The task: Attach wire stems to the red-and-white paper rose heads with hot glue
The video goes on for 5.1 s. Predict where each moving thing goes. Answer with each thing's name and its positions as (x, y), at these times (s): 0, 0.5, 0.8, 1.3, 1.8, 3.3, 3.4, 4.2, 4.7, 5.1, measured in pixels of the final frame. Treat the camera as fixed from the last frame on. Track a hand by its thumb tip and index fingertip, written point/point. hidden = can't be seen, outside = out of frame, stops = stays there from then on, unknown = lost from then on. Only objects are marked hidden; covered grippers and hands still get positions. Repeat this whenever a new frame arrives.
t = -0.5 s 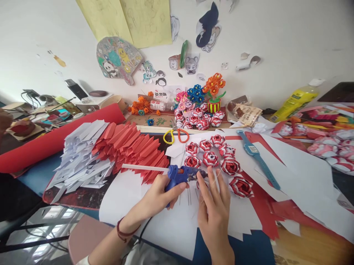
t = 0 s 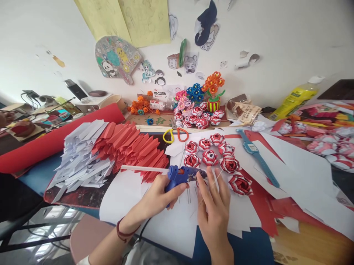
blue hot glue gun: (180, 175) (180, 176) (180, 175) (180, 177) (180, 179) (169, 168) (168, 167) (176, 171) stops
thin wire stem: (217, 177) (217, 182) (216, 180) (215, 182) (217, 186) hidden hidden (230, 185) (227, 189) (226, 190)
left hand: (187, 183)/(177, 200) (186, 185)/(181, 194) (186, 184)/(181, 192) (185, 186)/(178, 197) (186, 188)/(179, 199) (171, 173)/(171, 188) (172, 171)/(169, 187) (177, 176)/(180, 192) (179, 179)/(182, 192) (179, 181)/(183, 194)
right hand: (204, 192)/(198, 174) (203, 194)/(194, 179) (203, 193)/(192, 179) (204, 195)/(192, 180) (205, 196)/(192, 183) (201, 185)/(210, 173) (202, 185)/(209, 173) (208, 194)/(209, 182) (209, 194)/(212, 183) (209, 194)/(213, 182)

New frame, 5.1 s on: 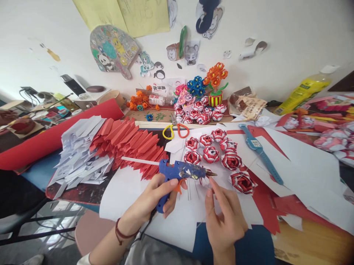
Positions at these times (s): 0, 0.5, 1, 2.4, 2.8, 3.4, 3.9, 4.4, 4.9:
blue hot glue gun: (176, 171) (176, 171) (176, 171) (176, 172) (176, 172) (177, 174) (177, 179) (178, 183) (178, 186)
thin wire stem: (228, 188) (228, 189) (227, 192) (225, 197) (228, 202) (228, 203) (230, 205) stops
left hand: (178, 178)/(182, 192) (178, 179)/(183, 191) (178, 179)/(185, 189) (179, 180)/(186, 189) (179, 179)/(185, 190) (180, 182)/(186, 189) (181, 190)/(183, 189) (182, 195)/(183, 192) (181, 198)/(180, 196)
right hand: (210, 192)/(214, 180) (210, 192)/(212, 181) (211, 193)/(215, 181) (213, 193)/(215, 182) (215, 194)/(216, 184) (215, 194)/(216, 183) (218, 195)/(219, 185) stops

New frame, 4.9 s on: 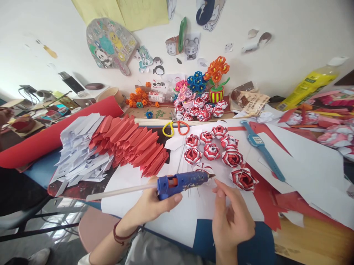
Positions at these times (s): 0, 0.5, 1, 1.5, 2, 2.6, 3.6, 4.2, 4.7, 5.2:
blue hot glue gun: (178, 183) (179, 185) (173, 174) (172, 168) (171, 169) (172, 169) (172, 171) stops
red-and-white paper rose head: (205, 172) (205, 172) (205, 172) (209, 171) (208, 169) (210, 170) (211, 172) stops
left hand: (181, 196)/(180, 193) (183, 196)/(174, 199) (178, 183)/(179, 185) (177, 175)/(174, 186) (175, 174)/(169, 190) (175, 172)/(169, 190) (176, 175)/(166, 197) (175, 176)/(177, 192) (177, 179)/(173, 198) (177, 178)/(169, 202)
right hand: (219, 192)/(218, 183) (222, 193)/(220, 184) (224, 193)/(222, 186) (203, 179)/(214, 164) (202, 178)/(211, 164) (204, 178)/(214, 165) (205, 179)/(215, 166) stops

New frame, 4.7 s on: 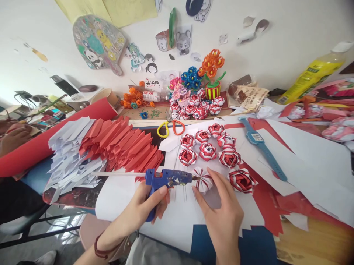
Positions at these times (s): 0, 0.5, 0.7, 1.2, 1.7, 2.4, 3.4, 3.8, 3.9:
left hand: (167, 185)/(165, 205) (168, 185)/(161, 209) (168, 184)/(159, 209) (169, 185)/(158, 210) (170, 185)/(159, 208) (171, 184)/(161, 205) (168, 184)/(173, 197) (168, 183)/(168, 201) (168, 183)/(168, 201)

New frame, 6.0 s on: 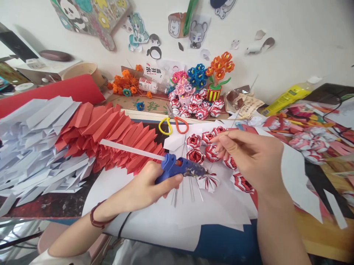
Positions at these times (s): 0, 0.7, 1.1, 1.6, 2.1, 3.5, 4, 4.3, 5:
blue hot glue gun: (177, 167) (176, 165) (175, 165) (175, 164) (175, 165) (178, 167) (179, 183) (181, 183) (172, 176)
thin wire stem: (236, 118) (235, 121) (248, 127) (248, 125) (250, 121) (269, 152) (285, 157) (257, 141) (261, 160)
left hand: (182, 175)/(175, 190) (182, 172)/(171, 186) (180, 173)/(174, 185) (180, 172)/(173, 184) (180, 173)/(173, 185) (182, 176)/(175, 185) (182, 193)/(173, 200) (184, 192)/(174, 202) (177, 183)/(175, 184)
right hand: (219, 138)/(213, 143) (220, 143)/(216, 148) (230, 145)/(224, 152) (227, 144)/(222, 149) (225, 144)/(219, 147) (247, 157)/(240, 161) (245, 168)/(242, 174) (231, 164)/(225, 163) (227, 166)/(223, 163)

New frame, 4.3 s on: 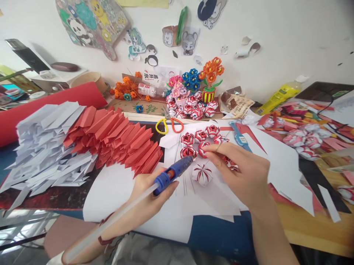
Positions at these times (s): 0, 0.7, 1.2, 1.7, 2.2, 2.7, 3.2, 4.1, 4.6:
blue hot glue gun: (171, 174) (164, 169) (162, 167) (162, 167) (162, 167) (164, 168) stops
thin wire stem: (230, 132) (240, 151) (238, 149) (239, 150) (237, 154) (231, 153) (232, 151) (234, 158) (236, 161)
left hand: (174, 182)/(165, 191) (169, 175)/(168, 177) (168, 172)/(169, 174) (168, 173)/(169, 175) (169, 173)/(170, 172) (168, 174)/(167, 176) (168, 174)/(164, 182) stops
right hand: (211, 153)/(206, 153) (212, 158)/(209, 155) (212, 159)/(210, 156) (212, 161)/(208, 155) (206, 163)/(198, 159) (203, 162)/(195, 159) (207, 165)/(204, 161) (206, 166)/(202, 161) (207, 168)/(201, 163)

